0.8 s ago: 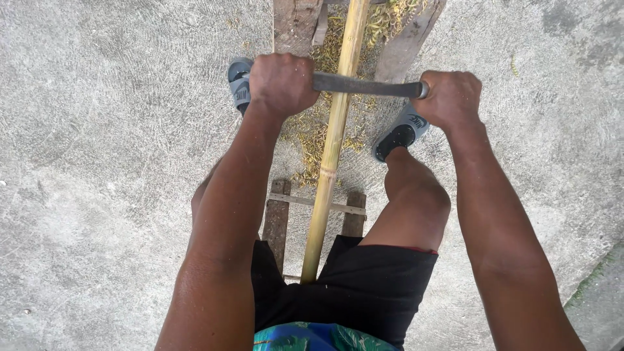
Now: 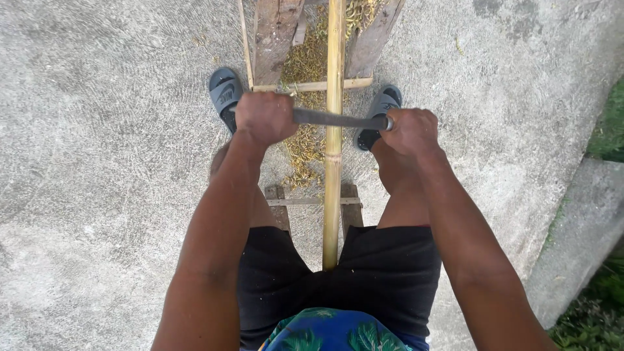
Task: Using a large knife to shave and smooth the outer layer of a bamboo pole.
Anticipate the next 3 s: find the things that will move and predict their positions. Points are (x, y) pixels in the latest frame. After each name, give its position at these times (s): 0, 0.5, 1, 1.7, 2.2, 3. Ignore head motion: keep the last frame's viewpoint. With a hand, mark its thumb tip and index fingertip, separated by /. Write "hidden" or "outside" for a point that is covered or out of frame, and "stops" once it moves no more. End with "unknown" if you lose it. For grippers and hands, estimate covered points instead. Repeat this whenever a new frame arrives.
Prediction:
large dark-bladed knife: (336, 120) (333, 109) (328, 127) (323, 102) (327, 111) (321, 83)
left hand: (289, 120)/(281, 121) (284, 113)/(278, 110) (292, 137)/(277, 133) (309, 107)/(277, 106) (314, 116)/(282, 116) (315, 89)/(282, 88)
right hand: (382, 130)/(389, 133) (380, 118)/(387, 120) (355, 136)/(360, 127) (347, 107)/(361, 117) (349, 114)/(363, 123) (344, 90)/(353, 98)

